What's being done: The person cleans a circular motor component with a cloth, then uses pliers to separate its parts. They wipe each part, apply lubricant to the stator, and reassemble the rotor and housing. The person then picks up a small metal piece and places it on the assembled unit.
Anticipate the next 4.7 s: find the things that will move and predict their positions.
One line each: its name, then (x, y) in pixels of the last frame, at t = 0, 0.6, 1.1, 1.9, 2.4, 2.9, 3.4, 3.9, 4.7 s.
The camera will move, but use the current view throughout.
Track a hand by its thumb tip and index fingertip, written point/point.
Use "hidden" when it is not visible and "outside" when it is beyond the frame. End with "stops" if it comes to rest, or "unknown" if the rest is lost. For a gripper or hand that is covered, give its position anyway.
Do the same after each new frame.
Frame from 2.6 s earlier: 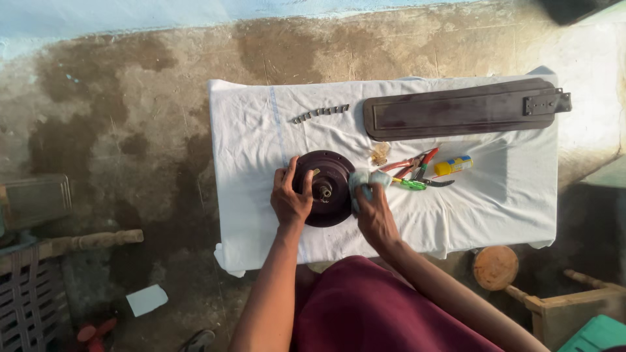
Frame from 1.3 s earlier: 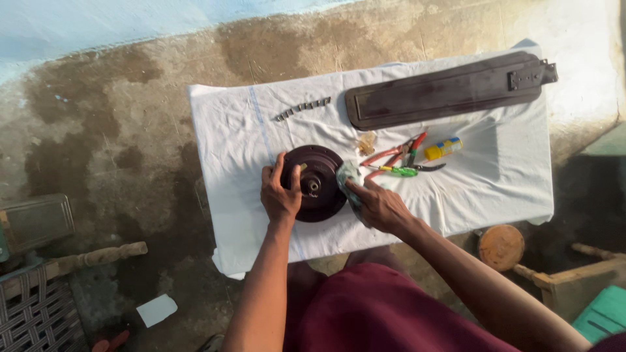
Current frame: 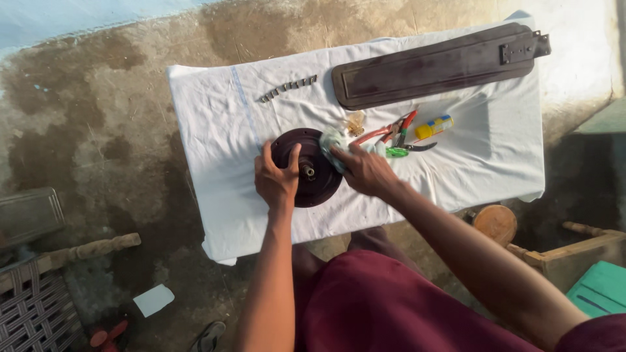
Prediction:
maroon motor housing half with stator and shaft: (306, 168) (310, 173) (306, 166) (314, 174) (314, 170) (315, 171) (317, 177) (320, 180) (312, 167)
grey-green cloth: (334, 145) (328, 139) (334, 136) (349, 161) (333, 168) (346, 155) (423, 190) (427, 176) (427, 176)
left hand: (297, 147)/(269, 143) (304, 148)/(278, 146) (292, 147)/(268, 153) (302, 158)/(274, 156) (301, 156)/(274, 156) (300, 158)/(275, 157) (303, 166)/(278, 162) (318, 222)/(281, 159) (298, 181)/(266, 147)
right hand: (346, 171)/(331, 148) (343, 165)/(328, 138) (345, 168)/(331, 141) (355, 191)/(347, 164) (343, 195)/(329, 166) (360, 187)/(349, 159) (422, 171)/(433, 144) (342, 211)/(338, 149) (338, 182)/(345, 133)

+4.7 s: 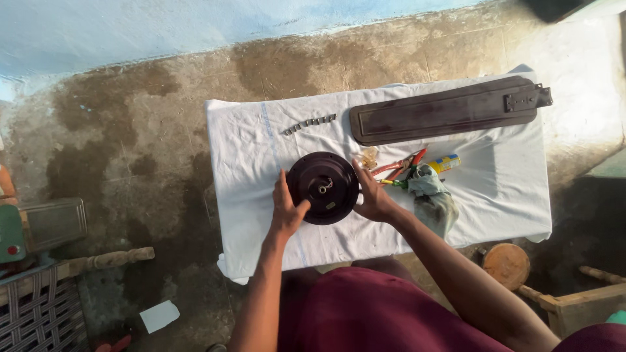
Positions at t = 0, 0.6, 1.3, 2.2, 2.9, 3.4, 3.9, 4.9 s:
maroon motor housing half with stator and shaft: (323, 188) (322, 187) (287, 193) (307, 199) (307, 194) (308, 195) (310, 191) (306, 187)
maroon motor cover: hidden hidden (303, 190) (320, 196) (321, 190) (322, 190) (323, 188) (319, 182)
red-handled pliers: (393, 169) (393, 169) (387, 168) (401, 175) (328, 204) stops
left hand: (309, 200)/(281, 167) (341, 181)/(305, 160) (281, 182)/(295, 168) (290, 180)/(299, 163) (290, 177)/(299, 160) (290, 177)/(298, 160) (290, 176)/(296, 158) (285, 174)/(292, 157)
right hand: (346, 203)/(354, 157) (349, 183)/(349, 176) (365, 181)/(367, 177) (409, 173)/(401, 177) (334, 222)/(343, 220) (334, 222)/(339, 214) (335, 224)/(342, 222) (337, 230)/(345, 228)

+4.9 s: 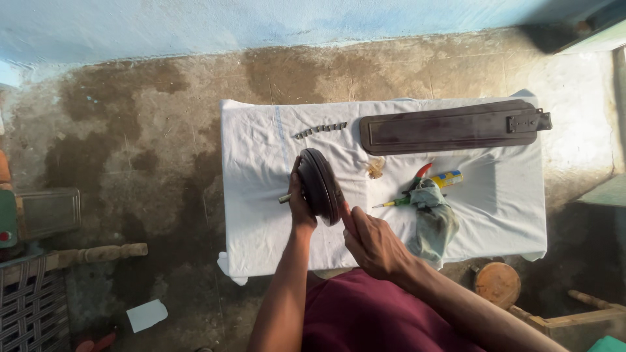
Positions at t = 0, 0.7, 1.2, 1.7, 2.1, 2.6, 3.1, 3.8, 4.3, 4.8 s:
maroon motor housing half with stator and shaft: (313, 189) (311, 189) (314, 190) (313, 188) (309, 190) (309, 186) (305, 191) (302, 197) (304, 192) (307, 188)
maroon motor cover: (327, 185) (324, 186) (328, 186) (326, 183) (322, 183) (320, 178) (315, 183) (313, 191) (316, 186) (318, 182)
red-handled pliers: (342, 202) (350, 203) (352, 189) (345, 203) (344, 213) (344, 221) (353, 214) (367, 199) stops
green and yellow screwdriver: (394, 203) (394, 203) (394, 203) (394, 203) (394, 203) (394, 203) (394, 203) (394, 203) (400, 183) (336, 194)
left hand: (294, 175)/(301, 159) (289, 176)/(309, 166) (291, 174)/(301, 160) (290, 174)/(297, 160) (290, 180)/(308, 168) (301, 178)/(313, 172) (296, 187)/(305, 176) (289, 188)/(304, 179) (290, 187)/(305, 179) (292, 184)/(313, 169)
right hand: (347, 232)/(356, 229) (362, 210)/(350, 210) (360, 228)/(355, 226) (350, 235)/(358, 233) (351, 242)/(358, 238) (358, 249)/(363, 246) (365, 243)/(370, 239) (398, 199)/(387, 189) (399, 190)/(401, 183) (352, 209)/(335, 188)

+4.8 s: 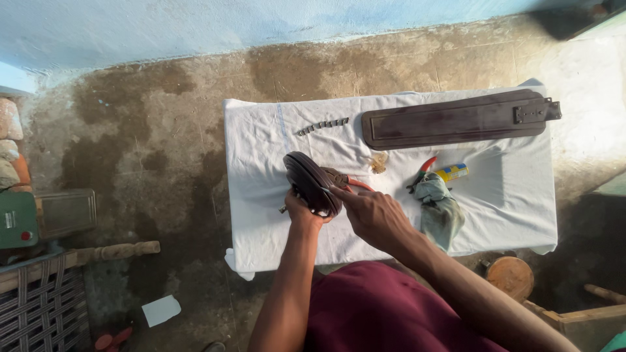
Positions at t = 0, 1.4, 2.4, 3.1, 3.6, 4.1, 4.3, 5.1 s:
maroon motor housing half with stator and shaft: (308, 187) (368, 172) (419, 185) (400, 206) (343, 205) (297, 184) (266, 177) (208, 172)
maroon motor cover: (319, 180) (340, 183) (348, 183) (347, 187) (339, 194) stops
pink rotor ring: hidden hidden hidden (353, 187) (335, 191) stops
green and yellow screwdriver: (331, 191) (369, 166) (383, 164) (379, 148) (348, 145) (342, 145) (321, 140) (310, 144)
left hand: (293, 182)/(314, 168) (304, 173)/(287, 179) (316, 163)/(297, 157) (284, 173)/(304, 159) (282, 177)/(301, 164) (247, 169)/(270, 164) (237, 166)/(254, 161) (229, 156)/(244, 178)
right hand: (351, 206)/(333, 185) (361, 170)/(356, 182) (364, 170)/(364, 166) (356, 154)/(350, 150) (335, 154)/(337, 154) (330, 156)/(330, 158) (315, 151)/(317, 151) (307, 157)/(309, 152)

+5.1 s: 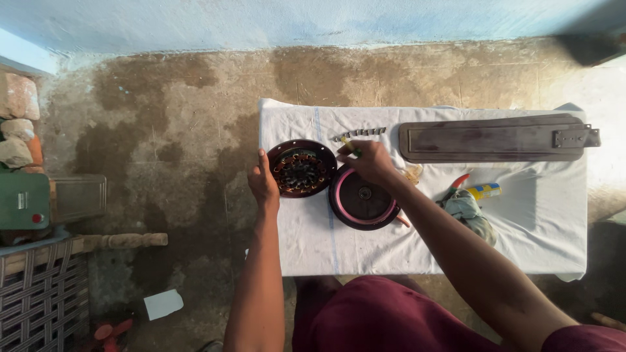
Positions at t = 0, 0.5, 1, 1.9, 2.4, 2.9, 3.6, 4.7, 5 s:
maroon motor housing half with stator and shaft: (300, 168) (297, 170) (319, 144) stops
maroon motor cover: (365, 196) (365, 196) (365, 196) (366, 192) (369, 192) (370, 194) (367, 193) (338, 219) (338, 219)
pink rotor ring: (365, 195) (365, 195) (365, 195) (363, 189) (366, 189) (367, 190) (367, 192) (391, 194) (390, 190)
grey-green cloth: (468, 215) (468, 215) (468, 215) (468, 215) (468, 215) (468, 215) (468, 215) (468, 215) (465, 243)
green and yellow screwdriver: (349, 147) (429, 187) (438, 196) (457, 214) stops
left hand: (260, 151)/(271, 175) (251, 167)/(261, 161) (298, 198)/(287, 201) (335, 201)/(325, 188) (333, 196)/(327, 188) (336, 197)/(334, 193) (332, 196)/(334, 191) (349, 187)/(348, 187) (366, 168)/(371, 186)
right hand: (339, 159)/(340, 154) (422, 186)/(427, 178) (411, 192)/(416, 183) (388, 173)/(393, 172) (389, 177)/(393, 169) (391, 180)/(395, 173) (391, 182)/(395, 176) (415, 194)/(421, 185) (429, 202)/(441, 189)

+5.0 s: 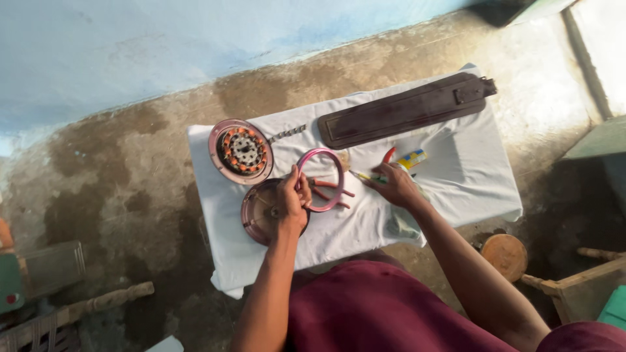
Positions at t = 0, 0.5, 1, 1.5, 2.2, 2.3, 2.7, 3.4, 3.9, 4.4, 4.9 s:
pink rotor ring: (320, 180) (316, 176) (316, 171) (316, 166) (320, 181) (317, 182) (318, 177) (321, 168) (323, 161) (319, 176) (323, 160)
grey-green cloth: (403, 210) (388, 181) (340, 195) (340, 158) (333, 161) (332, 159) (356, 126) (294, 161) (345, 162) (328, 169) (350, 158)
left hand: (292, 166)/(302, 181) (297, 165)/(308, 181) (316, 163)/(321, 176) (295, 165)/(304, 186) (296, 169)/(302, 169) (288, 167)/(301, 176) (290, 164)/(294, 192) (306, 157)/(311, 167) (300, 160)/(313, 183) (305, 153)/(312, 174) (290, 153)/(305, 177)
right hand: (364, 182)/(374, 169) (394, 161)/(389, 163) (317, 157)/(317, 159) (343, 124)/(340, 142) (352, 117)/(344, 134) (353, 113)/(344, 133) (381, 83)/(376, 86) (315, 166)/(305, 154) (347, 139)/(353, 121) (328, 135)/(323, 143) (360, 116)/(350, 123)

